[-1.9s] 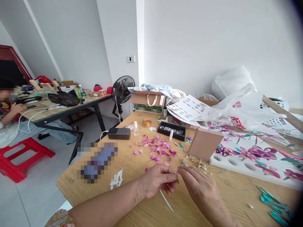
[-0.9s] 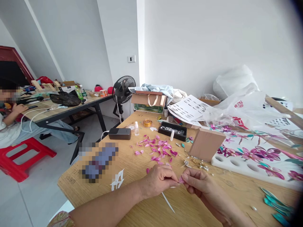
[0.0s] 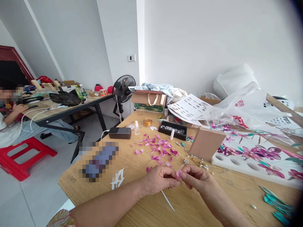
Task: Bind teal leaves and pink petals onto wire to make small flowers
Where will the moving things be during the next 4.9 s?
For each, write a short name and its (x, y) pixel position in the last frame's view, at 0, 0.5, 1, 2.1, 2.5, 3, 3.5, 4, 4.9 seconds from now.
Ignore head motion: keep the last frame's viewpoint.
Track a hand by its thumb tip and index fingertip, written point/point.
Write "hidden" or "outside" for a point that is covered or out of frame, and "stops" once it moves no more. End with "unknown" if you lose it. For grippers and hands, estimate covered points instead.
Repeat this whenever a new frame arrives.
pink petal on wire: (178, 175) (178, 179) (179, 181) (178, 177) (178, 177) (178, 175) (174, 166) (163, 154) hidden
left hand: (183, 185)/(180, 185) (182, 185)/(180, 188) (182, 187)/(179, 190) (177, 180)/(174, 182) (179, 181)/(177, 177) (179, 179)/(180, 181) (176, 167)/(175, 171) (161, 160)/(164, 157) (160, 160)/(162, 163)
right hand: (179, 171)/(183, 180) (177, 174)/(182, 183) (179, 175)/(184, 184) (177, 176)/(173, 177) (180, 176)/(178, 180) (181, 174)/(180, 179) (187, 169)/(184, 169) (214, 179)/(218, 184) (205, 179)/(210, 190)

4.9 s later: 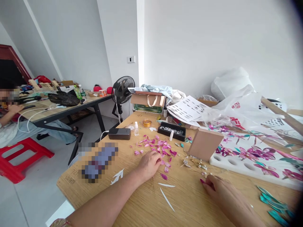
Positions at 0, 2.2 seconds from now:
left hand: (160, 161)/(162, 163) (163, 159)/(168, 158)
right hand: (204, 180)/(208, 190) (259, 195)/(263, 204)

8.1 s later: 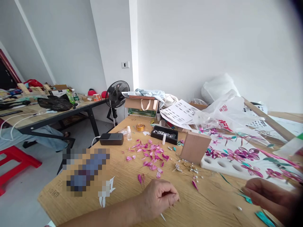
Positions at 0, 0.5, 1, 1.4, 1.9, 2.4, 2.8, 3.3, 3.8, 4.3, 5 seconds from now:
teal leaf on wire: (241, 192) (172, 184) (169, 179) (176, 182) (172, 184) (173, 188) (173, 190) (174, 196) (174, 194) (174, 192) (175, 196)
left hand: (180, 196)/(180, 207) (185, 185)/(188, 196) (181, 180)/(175, 185) (189, 186)/(186, 192) (187, 190)/(183, 194) (188, 201)/(183, 201) (189, 204)/(184, 204) (189, 209)/(184, 208) (189, 207)/(183, 207) (189, 203)/(184, 203) (191, 211)/(184, 210)

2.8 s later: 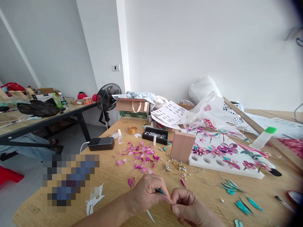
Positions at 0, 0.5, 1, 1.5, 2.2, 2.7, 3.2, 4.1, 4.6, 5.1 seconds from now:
teal leaf on wire: (160, 191) (162, 197) (161, 195) (161, 193) (162, 197) (157, 180) (161, 175) (156, 160) (158, 164) (157, 164)
left hand: (174, 203)/(170, 203) (173, 207)/(170, 207) (174, 206)/(169, 206) (174, 202)/(170, 203) (175, 209)/(170, 209) (168, 188)/(167, 178) (167, 183)/(165, 185) (157, 166)/(155, 171) (158, 169)/(156, 173) (157, 169)/(156, 174)
right hand: (171, 208)/(174, 207) (171, 211)/(175, 209) (174, 214)/(179, 213) (169, 206)/(172, 207) (169, 214)/(175, 213) (168, 198)/(173, 204) (170, 191)/(168, 197) (198, 176)/(199, 179) (190, 174)/(187, 176) (186, 176)/(188, 182)

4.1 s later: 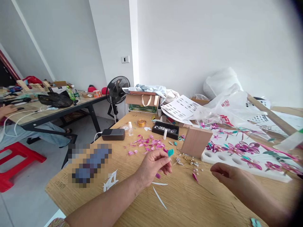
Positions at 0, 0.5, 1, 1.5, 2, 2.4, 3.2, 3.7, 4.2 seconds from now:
teal leaf on wire: (170, 153) (172, 157) (171, 157) (172, 158) (180, 168) (181, 169) (181, 170) (183, 173) (184, 182)
pearl bead on wire: hidden hidden hidden (195, 171) (181, 174) (180, 176) (180, 177) (184, 178) (188, 188)
left hand: (172, 159)/(169, 163) (172, 162)/(169, 165) (172, 162)/(170, 166) (172, 163)/(169, 166) (180, 174)/(180, 178) (182, 176)/(182, 180) (180, 176)/(181, 180) (182, 180)/(182, 182) (186, 190)/(183, 190)
right hand: (213, 172)/(214, 176) (203, 169)/(200, 172) (199, 171)/(201, 177) (197, 170)/(197, 175) (184, 176)/(182, 179) (182, 175)/(182, 180) (183, 177)/(181, 178) (187, 170)/(183, 176) (183, 174)/(187, 188)

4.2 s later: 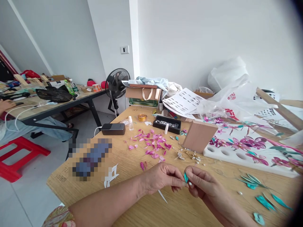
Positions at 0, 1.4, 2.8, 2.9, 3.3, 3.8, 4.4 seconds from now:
teal leaf on wire: (186, 178) (181, 166) (182, 166) (181, 166) (180, 165) (181, 165) (177, 160)
pearl bead on wire: (190, 183) (182, 174) hidden hidden (181, 172) (181, 169) (180, 166)
left hand: (189, 186)/(185, 186) (184, 174)/(181, 176) (184, 174)/(183, 176) (184, 174)/(183, 176) (184, 174)/(181, 177) (184, 173)/(183, 176) (181, 168)/(182, 169)
right hand: (185, 169)/(189, 183) (184, 174)/(183, 176) (187, 174)/(184, 177) (187, 174)/(183, 176) (186, 173)/(185, 177) (186, 173)/(183, 175) (180, 171)/(179, 169)

